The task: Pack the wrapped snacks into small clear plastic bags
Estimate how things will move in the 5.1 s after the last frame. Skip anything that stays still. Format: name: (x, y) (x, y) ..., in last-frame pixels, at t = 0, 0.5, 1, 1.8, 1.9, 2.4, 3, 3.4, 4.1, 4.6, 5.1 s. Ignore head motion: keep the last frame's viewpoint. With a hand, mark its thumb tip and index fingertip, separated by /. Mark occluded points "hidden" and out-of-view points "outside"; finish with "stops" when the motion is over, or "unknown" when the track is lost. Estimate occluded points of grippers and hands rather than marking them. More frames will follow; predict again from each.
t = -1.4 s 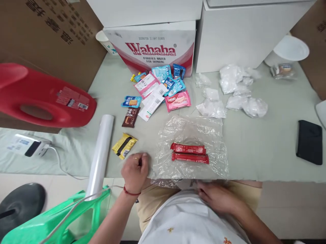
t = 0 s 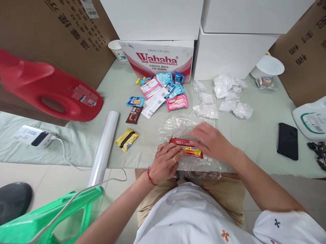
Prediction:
yellow wrapped snack bar: (192, 151) (186, 148) (186, 148) (193, 148) (194, 149) (177, 146) (174, 146) (180, 147) (190, 148) (192, 148) (195, 149)
long red snack stick: (193, 155) (187, 153) (187, 153) (192, 153) (193, 154) (177, 150) (175, 152) (181, 152) (192, 152) hidden hidden
red wrapped snack bar: (183, 142) (185, 142) (185, 142) (187, 141) (187, 141) (185, 141) (179, 140) (183, 141) (189, 141) (191, 142) (192, 144)
clear plastic wrap sheet: (188, 142) (187, 142) (187, 136) (187, 139) (187, 144) (188, 146) (188, 148) (204, 149) (196, 151) (186, 146) (194, 151)
left hand: (176, 160)/(187, 153) (165, 155)/(166, 156) (173, 154)/(180, 150) (186, 151)/(193, 147) (186, 151)/(193, 147) (156, 144)/(156, 137) (164, 146)/(161, 149) (179, 149)/(181, 152) (186, 154)/(185, 142) (185, 153)/(186, 141) (178, 162)/(179, 141)
right hand: (190, 144)/(185, 140) (212, 157)/(207, 156) (208, 144)/(207, 145) (187, 122)/(186, 121) (187, 133)/(186, 134) (189, 156)/(176, 152) (180, 151)/(177, 139) (182, 151)/(177, 141) (204, 145)/(206, 145) (190, 142)/(188, 143) (175, 158)/(177, 143)

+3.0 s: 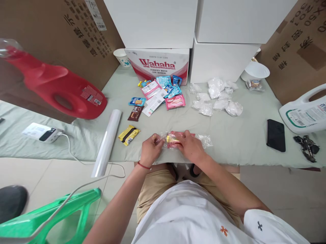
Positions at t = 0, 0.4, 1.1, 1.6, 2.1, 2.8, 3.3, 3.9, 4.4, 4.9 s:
yellow wrapped snack bar: (173, 140) (178, 140) (188, 142) (189, 142) (191, 142) (191, 142) (192, 141) (191, 138) (191, 136) hidden
long red snack stick: (173, 145) (179, 145) (189, 146) hidden hidden hidden hidden hidden hidden hidden
red wrapped snack bar: (177, 134) (181, 135) (187, 135) (188, 136) (189, 137) (187, 135) (189, 135) hidden hidden hidden
clear plastic wrap sheet: (185, 140) (200, 141) (192, 143) (184, 138) (191, 142) (186, 139) (192, 141) (182, 134) (188, 135) (188, 136)
left hand: (164, 140)/(160, 143) (177, 142)/(179, 145) (184, 147)/(183, 136) (183, 146)/(183, 135) (176, 153)/(177, 134) (184, 146)/(189, 137) (185, 146)/(190, 138) (182, 145)/(186, 132) (180, 138)/(187, 133) (186, 142)/(189, 131)
right hand: (178, 144)/(175, 134) (180, 145)/(175, 136) (200, 139)/(202, 139) (187, 136)/(185, 137) (174, 151)/(175, 138) (193, 146)/(190, 138) (203, 134)/(207, 133) (185, 132)/(183, 133) (176, 149)/(179, 136) (191, 139)/(187, 130)

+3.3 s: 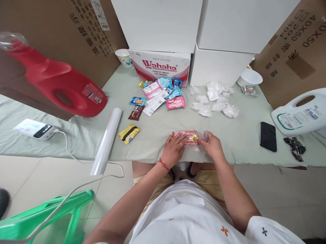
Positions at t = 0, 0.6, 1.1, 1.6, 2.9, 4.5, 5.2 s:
yellow wrapped snack bar: (191, 141) (190, 138) (190, 135) hidden (184, 137) (178, 146) (184, 143)
red wrapped snack bar: (188, 134) hidden hidden hidden (186, 135) (182, 140) (187, 136)
clear plastic wrap sheet: (191, 141) (181, 134) (188, 135) (188, 136) (184, 137) (179, 146) (187, 142)
left hand: (184, 145)/(189, 138) (181, 145)/(185, 132) (180, 137)/(187, 133) (185, 141)/(188, 131) (181, 146)/(178, 128) (166, 138)/(175, 126) (165, 127)/(178, 126)
right hand: (202, 134)/(205, 134) (184, 131)/(182, 133) (176, 148)/(178, 136) (191, 138)/(187, 130) (192, 139)/(184, 134) unknown

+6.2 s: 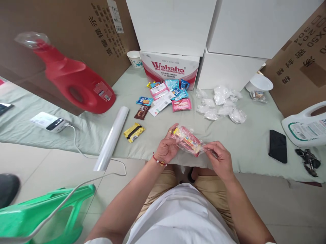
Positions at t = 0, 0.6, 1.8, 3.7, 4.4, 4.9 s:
yellow wrapped snack bar: (185, 140) (188, 142) (187, 147) (182, 126) stops
long red snack stick: (187, 144) (193, 146) (186, 141) (193, 149) stops
red wrapped snack bar: (190, 138) (193, 138) (185, 134) (197, 133) stops
left hand: (180, 141)/(179, 125) (187, 138)/(181, 128) (182, 104)/(182, 107) (181, 184)/(182, 183) (155, 157)/(160, 155) (158, 151)/(163, 151)
right hand: (206, 149)/(202, 148) (204, 150)/(200, 141) (193, 151)/(189, 137) unknown

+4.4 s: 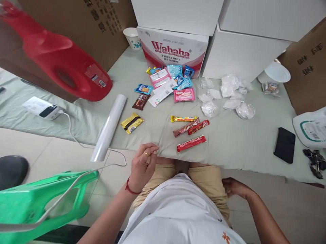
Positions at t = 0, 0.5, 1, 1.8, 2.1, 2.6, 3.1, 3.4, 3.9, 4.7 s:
crumpled clear plastic bag: (208, 104) (208, 101) (194, 140) (199, 158) (201, 162) (197, 153) (204, 151) (205, 139) (206, 142) (201, 145)
left hand: (154, 152)/(159, 149) (157, 144)/(162, 144) (190, 149)/(188, 148) (189, 152)/(184, 152) (196, 157)/(199, 157) (189, 143)/(184, 143) (177, 141)/(170, 141) (210, 154)/(202, 155) (209, 154)/(202, 154) unknown
right hand: (220, 187)/(225, 189) (210, 101)/(208, 99) (199, 142)/(202, 144) (210, 151)/(207, 148) (207, 151)/(204, 150) (208, 158)/(209, 145) (221, 136)/(211, 143) (210, 146)/(207, 146) (210, 149)/(205, 146) (231, 155)/(227, 153)

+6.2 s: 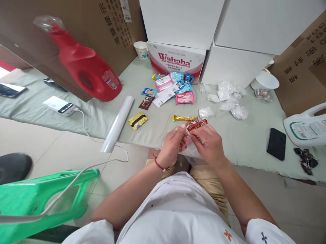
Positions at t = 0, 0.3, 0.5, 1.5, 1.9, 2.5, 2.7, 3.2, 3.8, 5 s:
crumpled clear plastic bag: (187, 140) (190, 140) (188, 140) (191, 144) (194, 138) (216, 139) (220, 138) (225, 139) (230, 136) (233, 138)
left hand: (187, 125)/(186, 137) (186, 128)/(184, 138) (195, 136)/(191, 139) (192, 141)/(189, 145) (190, 138)/(185, 140) (180, 124)/(176, 122) (192, 123)/(190, 139) (220, 139)/(215, 148) (193, 143)/(190, 147) (218, 159)/(217, 143)
right hand: (191, 134)/(188, 136) (196, 136)/(194, 137) (195, 138)/(191, 139) (190, 138)/(191, 135) (205, 125)/(205, 130) (242, 123)/(246, 126) (242, 125)/(244, 128) (263, 132)/(245, 140) (253, 143)/(252, 147) (190, 138)/(186, 138)

